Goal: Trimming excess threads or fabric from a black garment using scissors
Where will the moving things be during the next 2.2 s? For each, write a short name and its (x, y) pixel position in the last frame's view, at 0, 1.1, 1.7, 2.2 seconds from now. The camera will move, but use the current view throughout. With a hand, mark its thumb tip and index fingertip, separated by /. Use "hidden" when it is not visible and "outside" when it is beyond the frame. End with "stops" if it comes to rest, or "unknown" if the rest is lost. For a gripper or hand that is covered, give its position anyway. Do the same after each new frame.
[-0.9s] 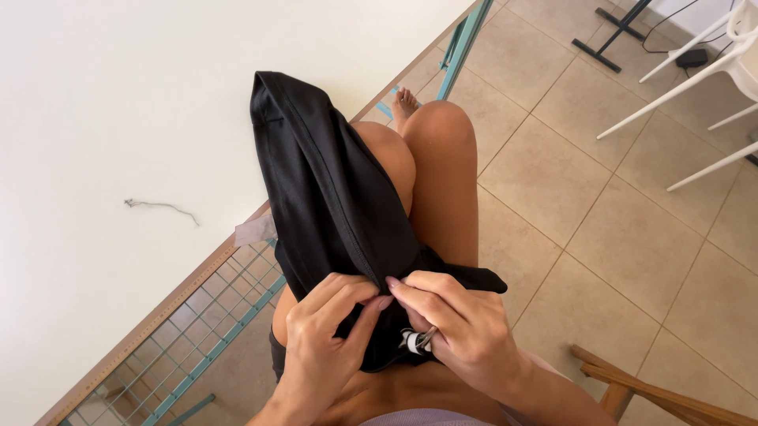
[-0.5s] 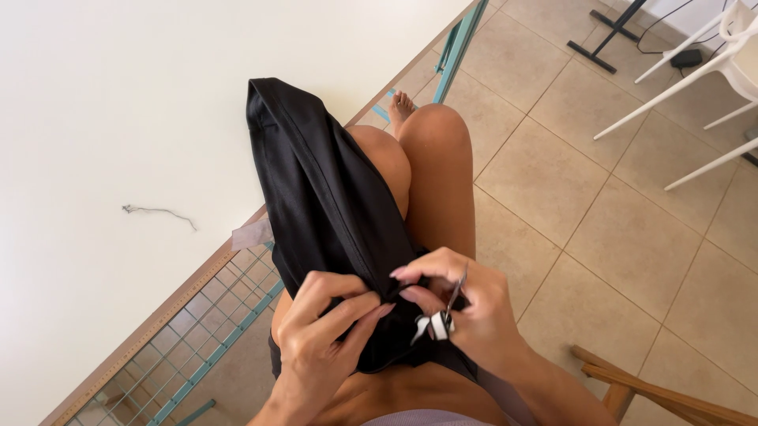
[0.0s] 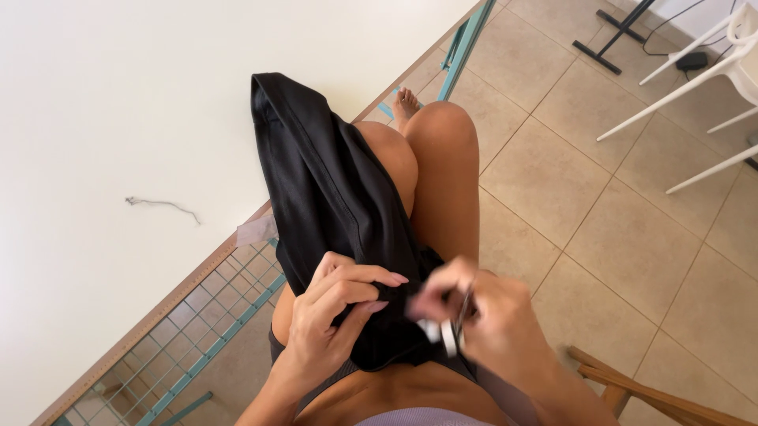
small metal scissors with white ribbon: (458, 319) (411, 334) (413, 343) (420, 347)
right hand: (411, 313)/(426, 304) (376, 357)/(378, 360) (373, 387)/(385, 375) (390, 388)/(383, 399)

